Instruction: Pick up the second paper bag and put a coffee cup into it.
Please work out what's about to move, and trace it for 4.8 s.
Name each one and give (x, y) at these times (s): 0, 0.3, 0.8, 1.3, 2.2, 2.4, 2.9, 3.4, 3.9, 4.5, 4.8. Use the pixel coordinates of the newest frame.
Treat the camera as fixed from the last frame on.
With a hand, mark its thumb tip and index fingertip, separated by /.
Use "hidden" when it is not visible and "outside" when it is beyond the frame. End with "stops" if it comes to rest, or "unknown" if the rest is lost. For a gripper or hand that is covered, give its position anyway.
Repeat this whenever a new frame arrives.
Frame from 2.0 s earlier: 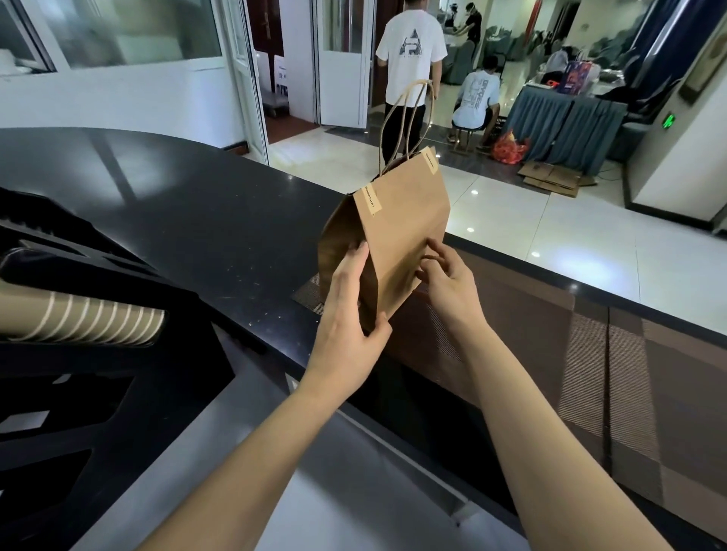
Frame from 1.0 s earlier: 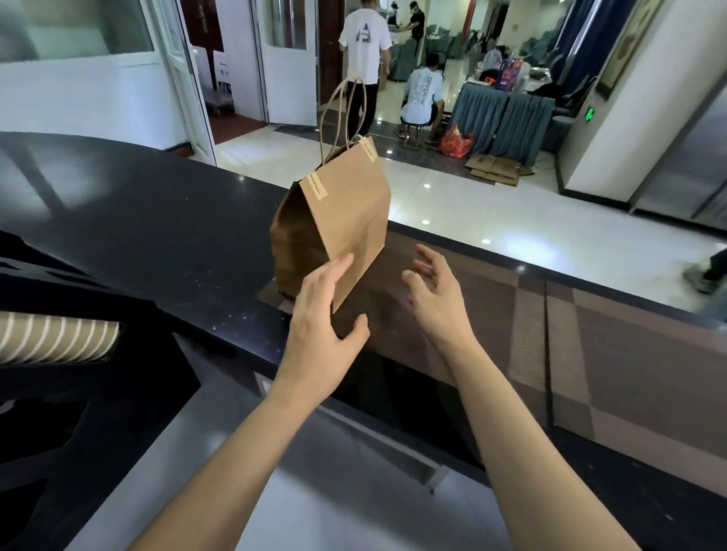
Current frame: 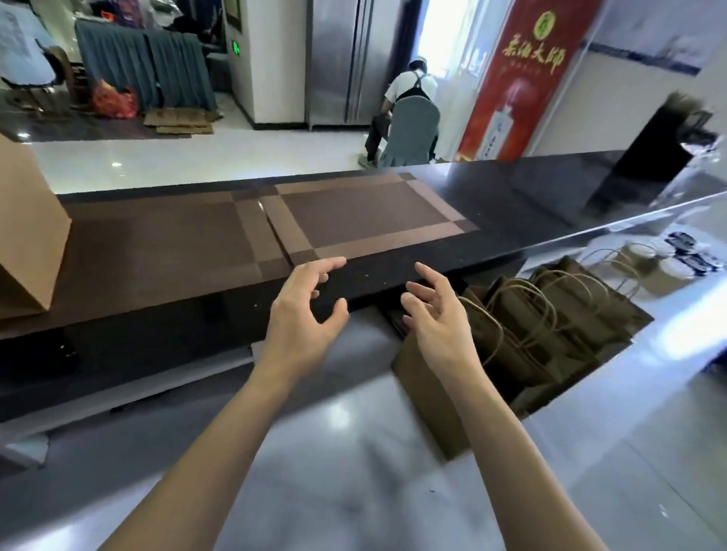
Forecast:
open brown paper bag: (437, 392) (437, 392) (437, 392) (474, 376) (483, 434) (522, 454) outside outside outside outside outside
left hand: (341, 303)/(344, 263) (412, 336)/(418, 299) (427, 346)/(422, 298) (429, 357)/(431, 308) (420, 411)/(420, 351) (452, 431)/(445, 361) (597, 511)/(589, 416) outside outside outside outside
right hand: (406, 296)/(415, 265) (489, 342)/(504, 307) (531, 416)/(551, 404) (477, 428)/(515, 410) (518, 477)/(537, 471) (570, 501)/(586, 491) outside outside outside outside outside

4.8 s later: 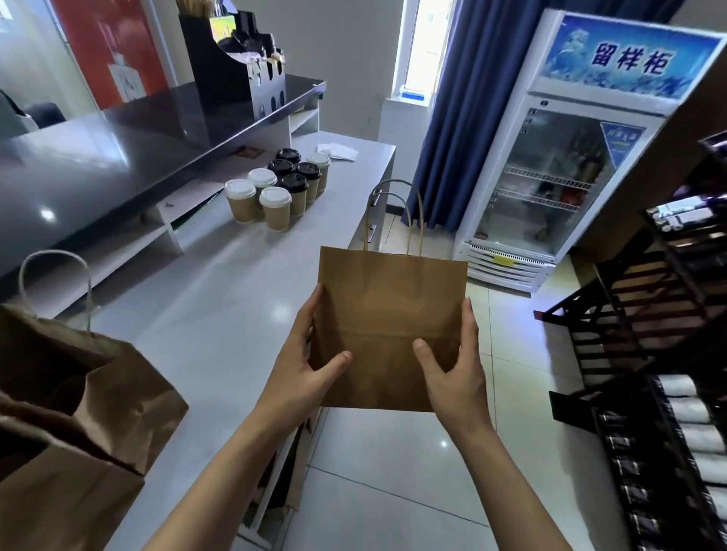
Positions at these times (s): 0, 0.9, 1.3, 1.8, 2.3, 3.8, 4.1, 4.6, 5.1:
open brown paper bag: (389, 329) (441, 215) (441, 192) (420, 161) (393, 143) (362, 154) (360, 155) (354, 161) (351, 153)
left hand: (348, 351)/(323, 284) (419, 230)/(400, 191) (423, 207)/(405, 171) (407, 175)/(389, 145) (379, 154)/(361, 126) (339, 158)/(335, 157) (335, 155)/(333, 142) (342, 167)/(327, 154) (358, 156)/(327, 150)
right hand: (418, 338)/(470, 296) (456, 222)/(481, 197) (454, 198)/(473, 175) (432, 168)/(446, 148) (404, 143)/(410, 131) (357, 135)/(357, 136) (349, 138)/(348, 134) (351, 149)/(336, 139) (354, 152)/(334, 135)

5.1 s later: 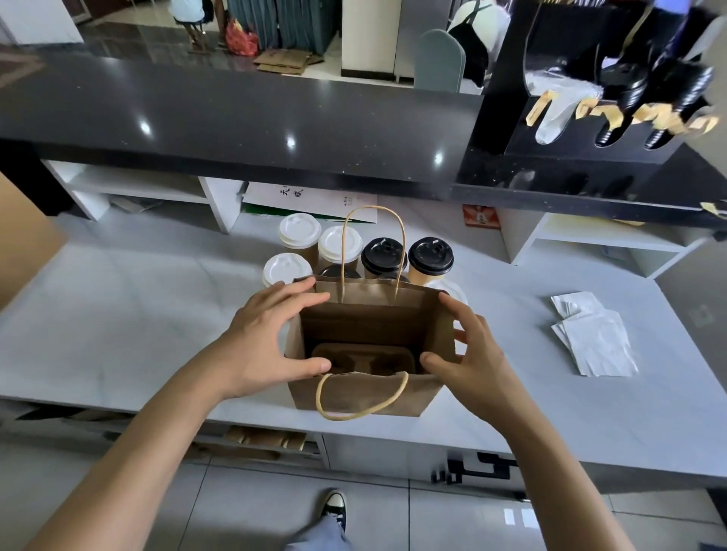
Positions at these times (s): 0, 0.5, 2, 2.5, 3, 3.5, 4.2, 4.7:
open brown paper bag: (368, 350) (366, 335) (376, 335) (378, 348) (370, 338) (369, 335) (372, 332) (372, 330)
paper coffee cup with white lid: (450, 295) (450, 295) (474, 221) (372, 289) (351, 343) (336, 356) (326, 364) (334, 356)
left hand: (328, 368)/(332, 296) (327, 375)/(333, 305) (343, 372)/(335, 281) (340, 375)/(331, 272) (341, 378)/(327, 271) (338, 379)/(325, 274) (342, 379)/(328, 276) (344, 370)/(327, 277)
right hand: (426, 356)/(438, 296) (433, 321)/(439, 288) (480, 227)/(513, 179) (384, 311)/(385, 236) (352, 368)/(334, 302) (341, 362)/(320, 319) (334, 367)/(314, 325) (347, 340)/(330, 301)

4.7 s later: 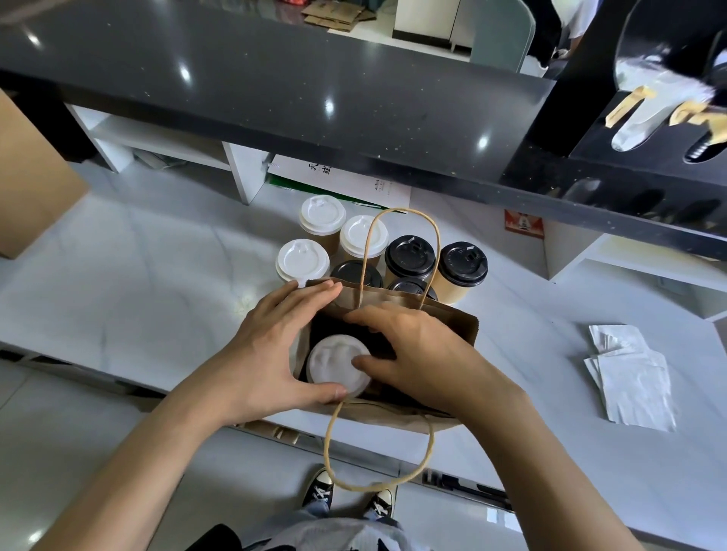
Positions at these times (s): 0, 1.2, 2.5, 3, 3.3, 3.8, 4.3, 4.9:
paper coffee cup with black lid: (460, 270) (460, 267) (509, 232) (513, 249) (427, 313) (413, 357) (406, 361) (404, 371)
right hand: (355, 358)/(342, 309) (453, 277)/(470, 231) (525, 234)/(551, 186) (580, 281)/(563, 179) (438, 356)/(440, 260) (412, 382)/(399, 312) (412, 380)/(398, 319) (415, 383)/(392, 331)

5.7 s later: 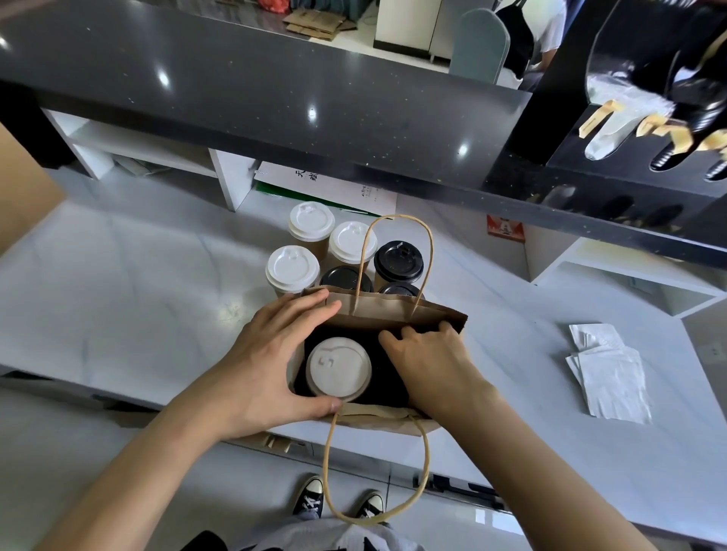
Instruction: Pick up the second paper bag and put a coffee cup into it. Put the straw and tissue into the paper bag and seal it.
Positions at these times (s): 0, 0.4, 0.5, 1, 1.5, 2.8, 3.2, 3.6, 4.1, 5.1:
open brown paper bag: (375, 360) (375, 364) (377, 367) (403, 379) (459, 388) (599, 373) (606, 371) (615, 365) (615, 365) hidden
paper coffee cup with white lid: (338, 369) (338, 369) (338, 369) (354, 381) (409, 388) (557, 372) (563, 363) (569, 363) (569, 363) hidden
paper coffee cup with black lid: (392, 375) (400, 382) (400, 382) (423, 396) (475, 407) (606, 386) (613, 381) (618, 384) (618, 384) hidden
left hand: (342, 409)/(343, 301) (340, 415)/(348, 305) (342, 417)/(352, 307) (360, 428)/(378, 318) (420, 433)/(435, 327) (597, 405)/(581, 314) (603, 379)/(579, 304) (617, 346)/(593, 283) outside/(716, 190) outside
right hand: (408, 362)/(391, 335) (419, 367)/(412, 338) (430, 366)/(426, 343) (488, 376)/(486, 346) (545, 392)/(539, 358) (669, 368)/(663, 340) (673, 361)/(672, 335) (714, 327)/(717, 298) outside outside

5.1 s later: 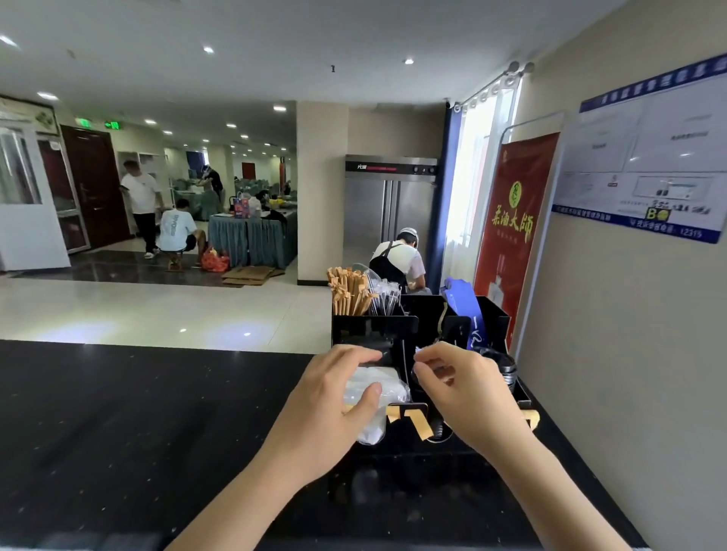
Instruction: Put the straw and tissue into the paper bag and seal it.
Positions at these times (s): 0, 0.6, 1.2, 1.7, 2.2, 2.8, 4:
wrapped black straws: hidden hidden hidden hidden (386, 291) (389, 294) (388, 392)
left hand: (378, 384)/(383, 353) (387, 322)/(385, 295) (386, 327)/(395, 301) (380, 326)/(382, 298) (379, 322)/(380, 293) (382, 307)/(384, 280) (395, 415)/(385, 407)
right hand: (420, 365)/(414, 361) (396, 306)/(400, 308) (394, 311)/(390, 305) (384, 304)/(385, 305) (380, 305)/(385, 307) (389, 275)/(389, 277) (390, 349)/(392, 349)

